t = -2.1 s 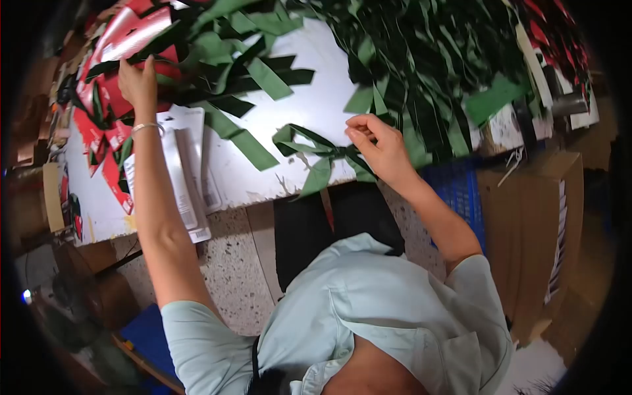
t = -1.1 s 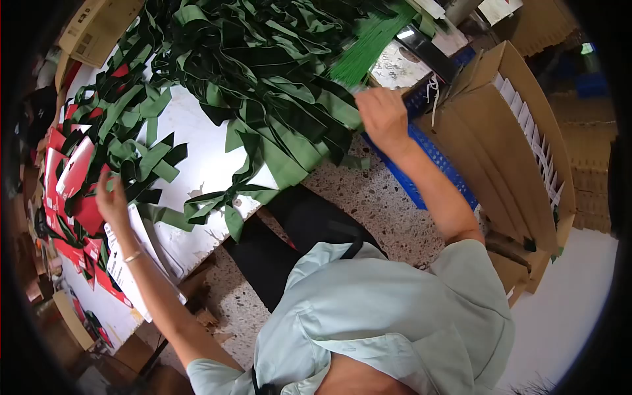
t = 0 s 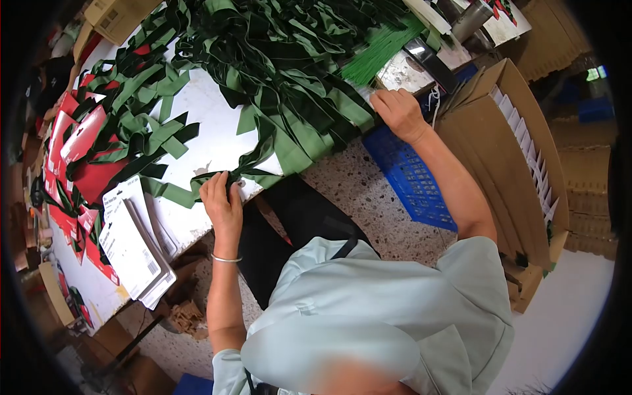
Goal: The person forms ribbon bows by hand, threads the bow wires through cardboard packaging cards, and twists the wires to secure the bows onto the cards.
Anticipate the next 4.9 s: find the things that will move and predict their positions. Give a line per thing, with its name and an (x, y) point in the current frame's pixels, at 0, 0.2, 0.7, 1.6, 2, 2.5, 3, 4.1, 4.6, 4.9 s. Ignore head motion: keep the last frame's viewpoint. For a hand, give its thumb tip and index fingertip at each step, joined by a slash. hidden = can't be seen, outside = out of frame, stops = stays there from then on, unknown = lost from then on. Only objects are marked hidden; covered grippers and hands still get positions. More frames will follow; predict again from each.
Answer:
green velvet ribbon bow: (235, 174) (233, 176) (229, 178) (229, 177) (229, 179) (229, 183) (229, 187) (227, 186) (226, 187) (221, 190)
thin green twist wire: (373, 89) (368, 91) (233, 171) (232, 173) (233, 174) (229, 177) (230, 184) (203, 193) (221, 183) (221, 185)
left hand: (234, 186)/(225, 173) (228, 186)/(221, 174) (219, 192)/(211, 180) (226, 189)/(221, 177) (226, 190)/(222, 178) (226, 194)/(223, 180) (227, 196)/(224, 184) (167, 199)/(167, 197) (195, 186)/(201, 180) (211, 185)/(219, 182)
right hand: (381, 107)/(375, 98) (379, 107)/(371, 97) (242, 174)/(237, 170) (245, 171)/(240, 168) (243, 172)/(240, 168) (238, 177)/(235, 174) (236, 181)/(236, 178) (237, 181)/(237, 178) (236, 181)/(239, 178) (238, 187)/(234, 184)

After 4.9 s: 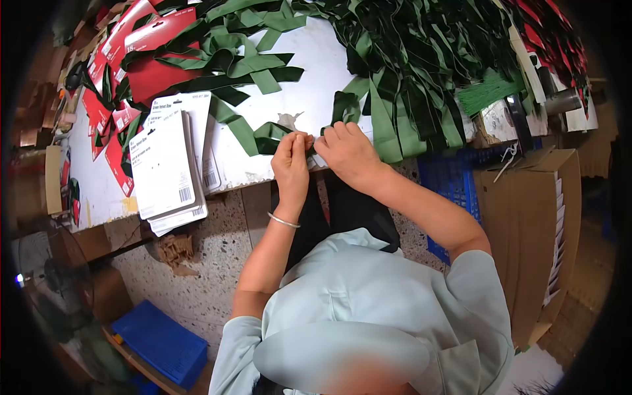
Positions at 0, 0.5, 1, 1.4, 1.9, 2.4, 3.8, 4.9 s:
green velvet ribbon bow: (309, 146) (313, 145) (310, 136) (312, 139) (314, 146) (324, 141) (310, 136) (292, 130)
thin green twist wire: (310, 141) (315, 137) (307, 129) (311, 134) (316, 146) (327, 140) (308, 114) (296, 118)
left hand: (301, 137)/(307, 137) (297, 136)/(305, 138) (303, 134)/(308, 127) (307, 137)/(309, 130) (293, 127)/(299, 127) (321, 148)/(321, 132) (322, 146)/(323, 135) (146, 214)/(141, 223)
right hand: (328, 151)/(326, 146) (324, 139)/(326, 134) (316, 140)/(314, 134) (317, 142)/(315, 137) (349, 149)/(341, 158) (340, 134)/(333, 134) (313, 127)/(307, 127) (303, 117)/(299, 115)

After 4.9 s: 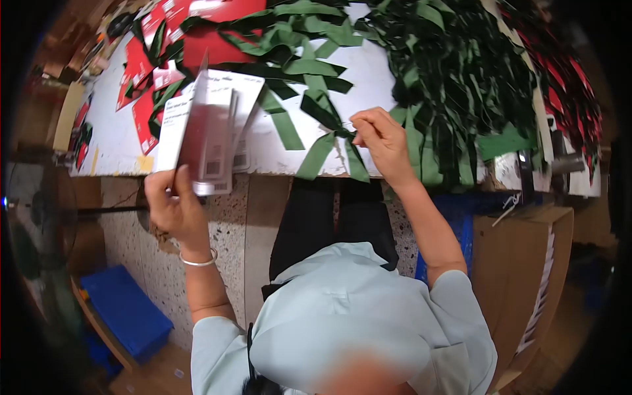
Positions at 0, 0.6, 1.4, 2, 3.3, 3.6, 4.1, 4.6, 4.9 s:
green velvet ribbon bow: (345, 132) (363, 132) (349, 133) hidden hidden hidden hidden hidden hidden
red and white packaging card: (192, 128) (304, 99) (307, 101) (369, 149) (330, 134) (331, 136) (333, 136) (327, 136) (328, 136)
thin green twist wire: (351, 123) (327, 109) (310, 109) (362, 146) (328, 128) (326, 124) (325, 161) (325, 134) (321, 137)
left hand: (185, 167)/(177, 174) (272, 121)/(274, 107) (284, 140)/(280, 127) (355, 195)/(369, 181) (327, 133)/(328, 134) (326, 134)/(328, 136) (331, 145)/(328, 150) (331, 152)/(328, 149) (330, 149)/(327, 142)
right hand: (357, 124)/(353, 121) (339, 114)/(333, 112) (317, 114)/(315, 109) (380, 164)/(384, 144) (332, 131)/(338, 133) (332, 126)/(332, 129) (333, 175)/(329, 169) (329, 131)/(334, 131) (341, 146)/(337, 140)

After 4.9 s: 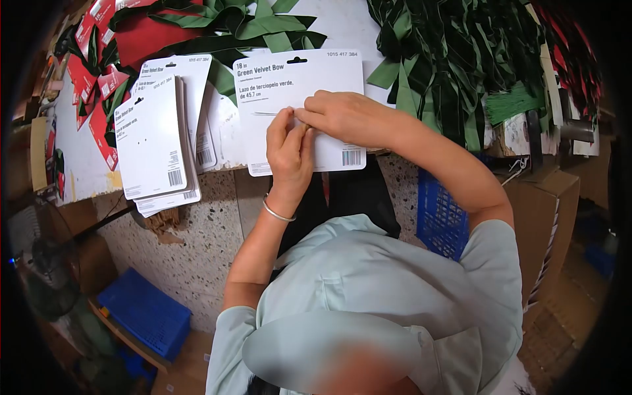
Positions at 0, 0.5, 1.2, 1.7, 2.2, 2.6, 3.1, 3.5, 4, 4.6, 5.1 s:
green velvet ribbon bow: hidden hidden hidden hidden hidden hidden (307, 120) (317, 94) (326, 108) (318, 103) (319, 94)
red and white packaging card: (300, 113) (304, 112) (301, 113) (300, 112) (299, 112) (298, 112) (273, 96) (296, 96) (318, 108) (310, 104) (318, 100)
thin green twist wire: (291, 116) (292, 116) (299, 117) (301, 114) (293, 119) (293, 115) (253, 95) hidden hidden hidden hidden
left hand: (306, 128)/(300, 120) (303, 127)/(300, 121) (293, 128)/(282, 113) (297, 125)/(293, 116) (290, 127)/(283, 113) (304, 132)/(285, 108) (255, 157)/(253, 133) (278, 141)/(288, 122) (290, 167)/(278, 136) (253, 129)/(262, 123) (246, 119)/(255, 118)
right hand: (319, 124)/(313, 118) (310, 126)/(309, 117) (307, 108)/(297, 96) (312, 106)/(326, 110) (304, 121)/(311, 108) (295, 108)/(309, 106) (364, 73)/(370, 55) (317, 138)/(322, 112) (341, 99)/(326, 86) (334, 102)/(327, 91) (332, 98)/(333, 93)

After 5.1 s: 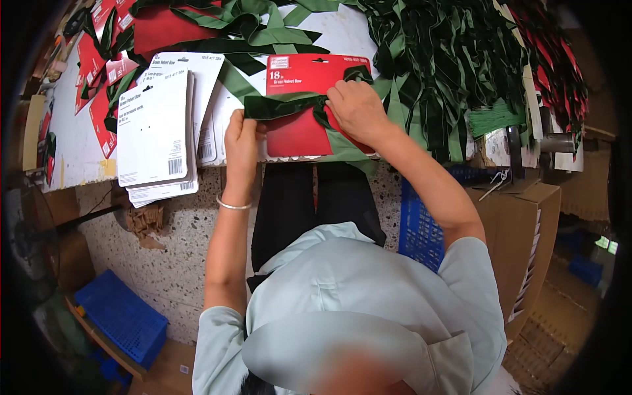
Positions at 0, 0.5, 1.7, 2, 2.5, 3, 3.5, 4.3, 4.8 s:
green velvet ribbon bow: (321, 101) (316, 121) (325, 117) (320, 122) (312, 119) (310, 118) (305, 122) (295, 132) (283, 67)
red and white packaging card: (319, 106) (312, 127) (321, 124) (313, 127) (312, 127) (312, 126) (304, 128) (286, 140) (274, 88)
left hand: (252, 117)/(260, 117) (242, 134)/(249, 130) (305, 113)/(300, 110) (296, 107)/(299, 108) (296, 116)/(299, 107) (297, 117)/(299, 108) (259, 121)/(258, 108) (222, 135)/(225, 135) (207, 103)/(214, 97)
right hand: (331, 106)/(333, 102) (326, 123)/(329, 113) (371, 171)/(365, 155) (370, 192)/(374, 176) (337, 191)/(342, 174) (309, 190)/(311, 182) (339, 222)/(336, 216) (346, 129)/(358, 107) (344, 105)/(335, 91)

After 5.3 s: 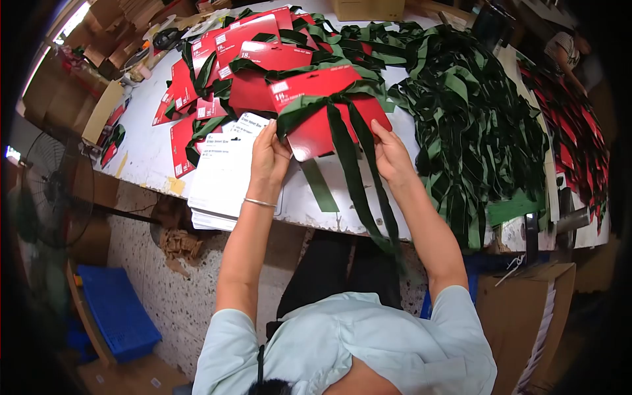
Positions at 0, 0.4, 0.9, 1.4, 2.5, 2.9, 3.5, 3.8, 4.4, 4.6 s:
green velvet ribbon bow: (333, 99) (272, 54) (301, 66) (268, 63) (287, 64) stops
red and white packaging card: (330, 112) (267, 61) (278, 64) (263, 62) (285, 63) stops
bunch of green velvet bows: (452, 146) (452, 146) (452, 146) (452, 146) (465, 149) (462, 148) (479, 136) (479, 118) (458, 125) (458, 121)
left hand: (270, 121)/(278, 119) (234, 77)/(224, 73) (275, 76)/(264, 60) (258, 70)/(242, 56) (429, 144)/(413, 132) (434, 136)/(408, 129) (468, 121)/(459, 110) (473, 127)/(460, 108) (430, 120)/(429, 112) (430, 122)/(429, 115)
right hand: (376, 120)/(365, 122) (347, 99)/(346, 95) (355, 177)/(357, 170) (427, 200)/(431, 196) (481, 180)/(490, 175) (479, 182)/(484, 176) (493, 162)/(499, 154) (477, 149)/(489, 133) (484, 142)/(487, 133) (482, 134)/(488, 124)

